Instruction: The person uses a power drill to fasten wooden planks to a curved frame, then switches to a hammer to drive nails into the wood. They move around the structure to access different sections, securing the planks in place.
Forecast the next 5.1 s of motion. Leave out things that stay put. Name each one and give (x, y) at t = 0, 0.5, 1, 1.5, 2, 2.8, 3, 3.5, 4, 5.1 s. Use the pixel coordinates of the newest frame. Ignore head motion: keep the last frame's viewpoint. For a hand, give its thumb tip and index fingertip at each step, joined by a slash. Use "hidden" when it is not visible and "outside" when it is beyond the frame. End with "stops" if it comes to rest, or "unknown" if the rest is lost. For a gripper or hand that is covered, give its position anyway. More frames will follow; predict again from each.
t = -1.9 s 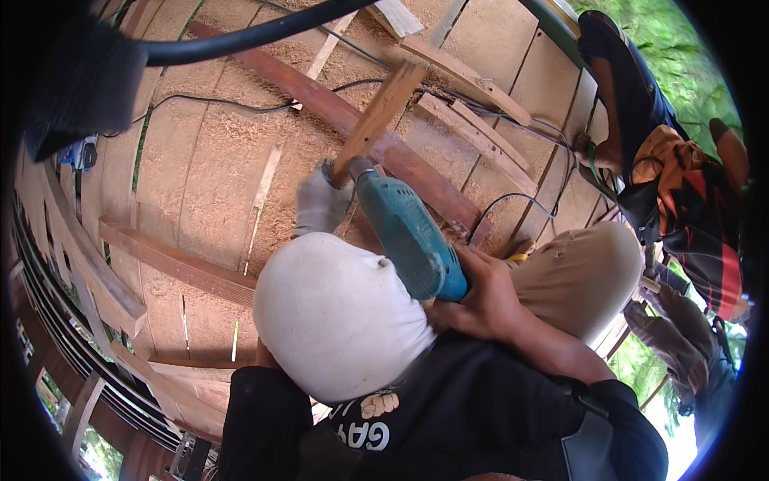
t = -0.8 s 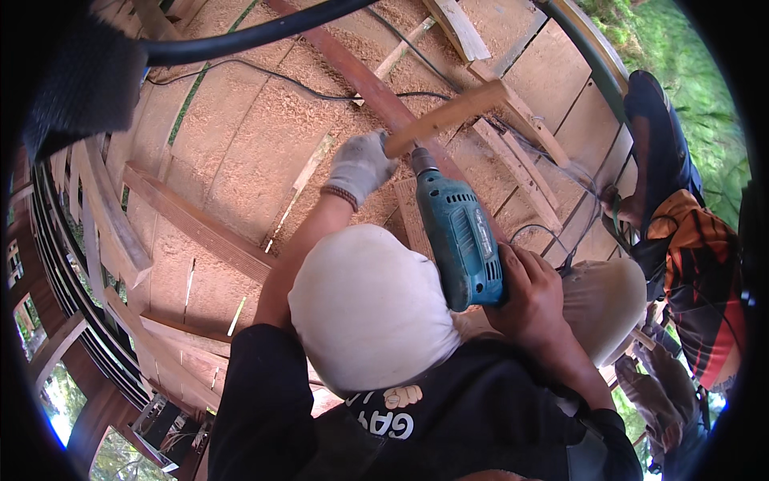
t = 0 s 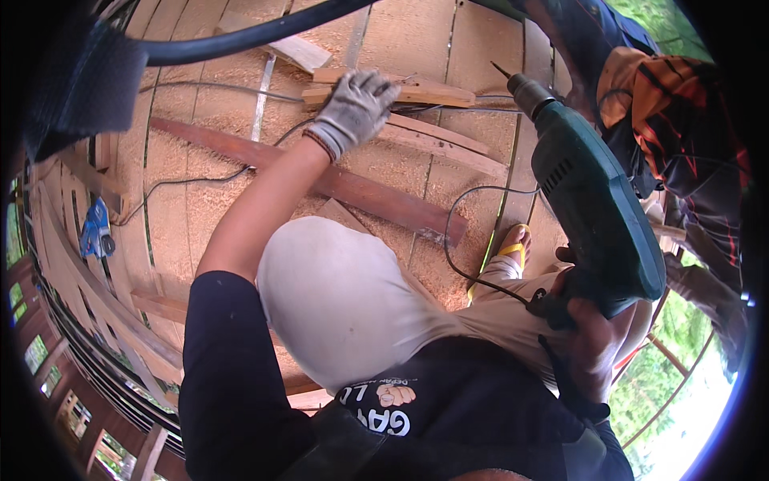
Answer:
teal corded power drill: (589, 204) (602, 219) (524, 193) (391, 269) (394, 275) (393, 287) (389, 285) (389, 284) (384, 281) (384, 277)
pale wooden strip with dark holes: (442, 148) (429, 145) (392, 177) (350, 228) (359, 230) (363, 236) (363, 237) stops
left hand: (384, 117)/(393, 84) (397, 159)/(406, 130) (357, 209)/(346, 178) (338, 258)/(323, 237) (339, 261)/(329, 245) (336, 265)/(330, 251) (333, 262)/(332, 248) (344, 271)/(336, 253) (342, 269)/(336, 253) (336, 262)/(336, 250)
right hand: (579, 305)/(592, 233) (586, 314)/(603, 249) (535, 298)/(541, 229) (422, 318)/(417, 279) (411, 330)/(410, 276) (400, 337)/(413, 295) (393, 330)/(409, 298) (396, 330)/(407, 294) (390, 324)/(402, 290) (391, 323)/(402, 286)

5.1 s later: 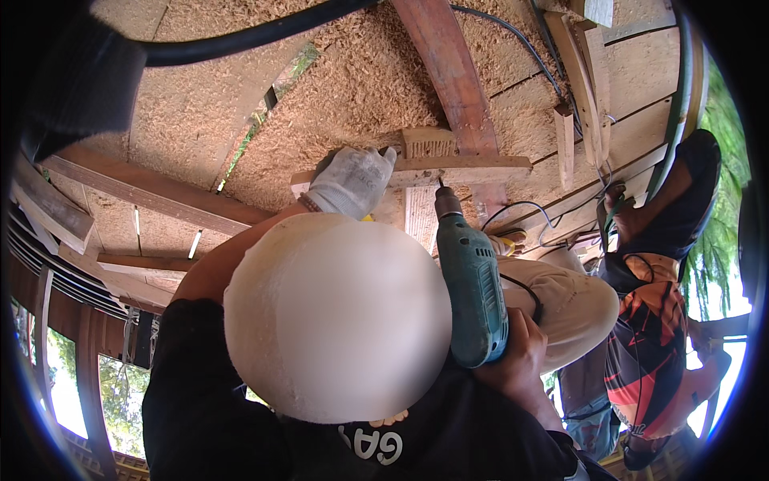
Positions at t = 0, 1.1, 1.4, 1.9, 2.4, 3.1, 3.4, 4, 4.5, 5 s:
teal corded power drill: (470, 281) (473, 274) (474, 269) (467, 264) (485, 252) (488, 252) (501, 250) (474, 273) (469, 264) (478, 266)
pale wooden strip with dark holes: (418, 171) (417, 165) (418, 163) (416, 160) (451, 114) (467, 119) (467, 80) (399, 2) (429, 32) (464, 40)
left hand: (376, 178)/(379, 158) (378, 171)/(381, 152) (376, 167)/(382, 149) (377, 158)/(384, 135) (390, 137)/(379, 111) (406, 151)/(395, 117) (402, 135)/(383, 100) (344, 96)/(316, 68) (357, 107)/(333, 76) (384, 103)/(356, 62)
right hand: (467, 337)/(496, 318) (472, 326)/(496, 305) (477, 325)/(498, 305) (469, 319)/(491, 294) (469, 315)/(494, 288) (481, 301)/(508, 288) (480, 292)/(511, 271) (459, 297)/(485, 273) (471, 303)/(495, 290) (476, 301)/(509, 292)

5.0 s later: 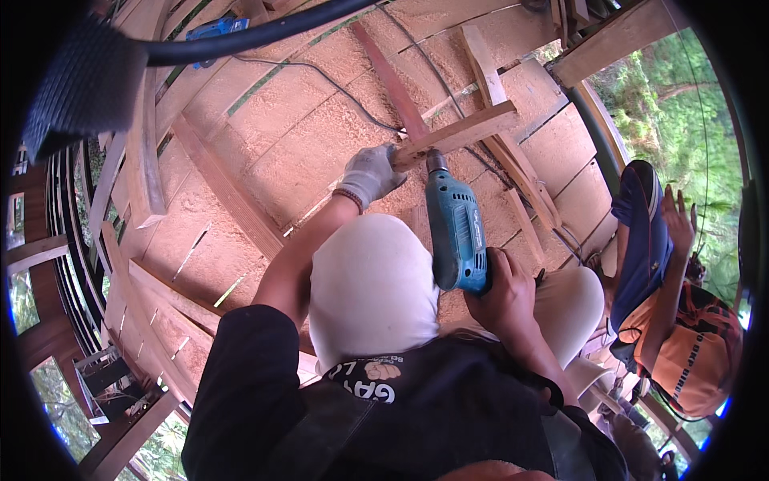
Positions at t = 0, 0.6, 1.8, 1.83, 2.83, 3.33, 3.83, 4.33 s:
teal corded power drill: (455, 228) (462, 236) (457, 243) (456, 247) (466, 287) (456, 286) stops
pale wooden strip with dark holes: (435, 142) (433, 143) (420, 134) (407, 121) (434, 239) (434, 242) stops
left hand: (403, 174)/(392, 158) (399, 154)/(392, 137) (384, 154)/(374, 135) (377, 149)/(366, 132) (400, 252)/(396, 234) (401, 254)/(397, 238) stops
right hand: (469, 284)/(486, 250) (475, 294)/(494, 252) (481, 299)/(491, 265) (482, 303)/(491, 268) (476, 332)/(489, 300) (464, 330)/(480, 296) (461, 335)/(479, 300) (460, 328)/(478, 303)

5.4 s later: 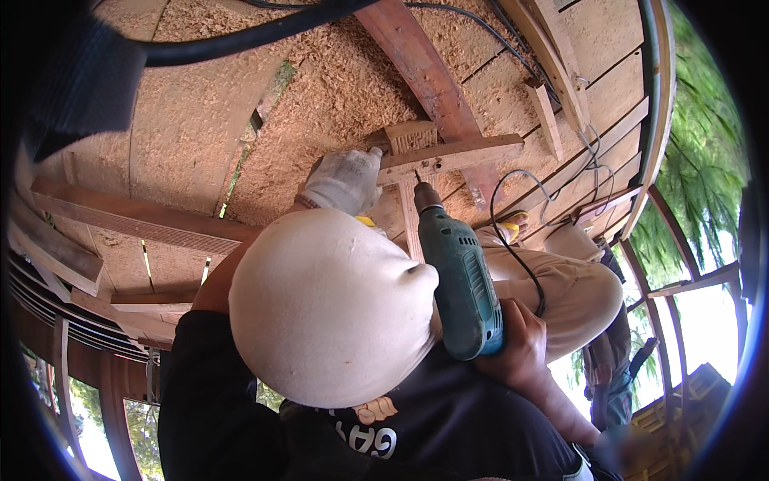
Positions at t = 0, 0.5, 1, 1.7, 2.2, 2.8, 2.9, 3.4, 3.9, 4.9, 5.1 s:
teal corded power drill: (459, 277) (460, 274) (460, 271) (458, 269) (455, 270) (457, 266) (457, 266) (458, 264) (469, 257) (585, 272) (584, 280)
pale wooden strip with dark holes: (421, 161) (420, 163) (420, 163) (420, 162) (419, 162) (418, 160) (418, 159) (420, 162) (419, 152) (419, 85) (425, 94)
right hand: (469, 329)/(491, 314) (467, 327)/(488, 311) (468, 325)/(489, 307) (462, 325)/(488, 305) (461, 328)/(485, 301) (464, 322)/(485, 300) (463, 322)/(485, 300) (464, 319)/(485, 298) (473, 316)/(491, 286) (557, 328)/(563, 291) (563, 340)/(565, 293)

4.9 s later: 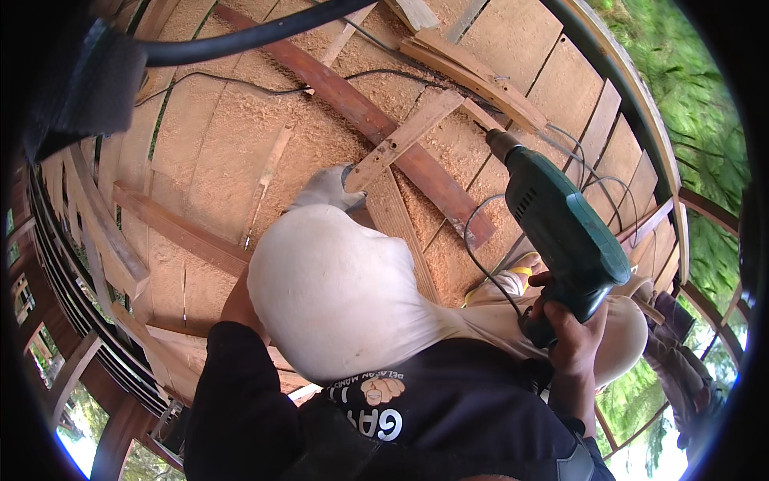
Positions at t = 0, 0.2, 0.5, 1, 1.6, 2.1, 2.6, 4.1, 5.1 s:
teal corded power drill: (559, 222) (555, 226) (498, 215) (422, 253) (418, 253) (410, 255) (409, 253) (592, 251) (434, 252)
pale wooden strip with dark holes: (394, 147) (398, 151) (392, 178) (401, 189) (402, 198) (403, 202) (403, 200) (460, 140) (460, 140)
short wooden strip: (483, 118) (483, 118) (483, 118) (483, 118) (483, 118) (483, 118) (483, 118) (495, 135) (387, 198)
left hand: (359, 197)/(349, 174) (360, 202)/(348, 173) (355, 215)/(347, 189) (357, 216)/(352, 195) (356, 214)/(356, 199) (354, 209)/(357, 202) (353, 213)/(356, 203) (473, 125)/(485, 113) (366, 223)/(358, 202)
right hand: (552, 310)/(552, 268) (565, 321)/(552, 265) (514, 307)/(511, 274) (457, 311)/(456, 254) (446, 308)/(445, 260) (441, 307)/(444, 268) (428, 313)/(435, 265) (573, 326)/(578, 295) (453, 308)/(463, 262)

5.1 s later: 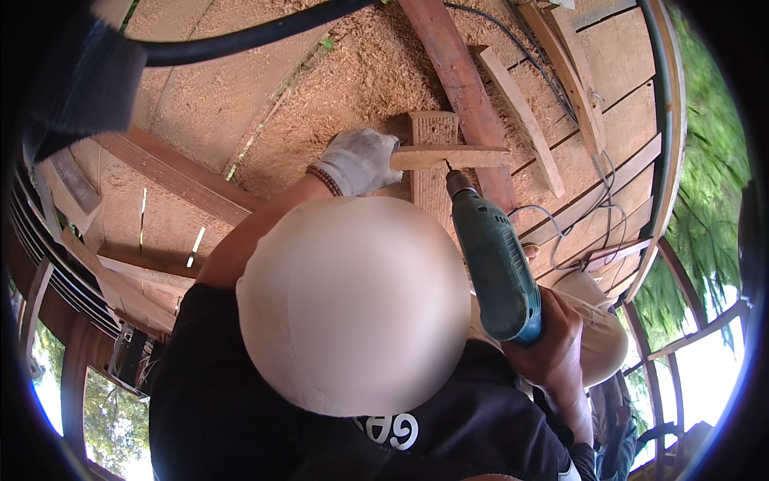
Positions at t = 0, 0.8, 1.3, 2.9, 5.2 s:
teal corded power drill: (494, 262) (493, 270) (491, 271) (484, 275) (484, 256)
left hand: (395, 177)/(386, 146) (392, 183)/(381, 162) stops
right hand: (500, 326)/(522, 286) (495, 336)/(524, 296) (501, 333)/(523, 299) (488, 343)/(510, 312) (498, 306)/(529, 245)

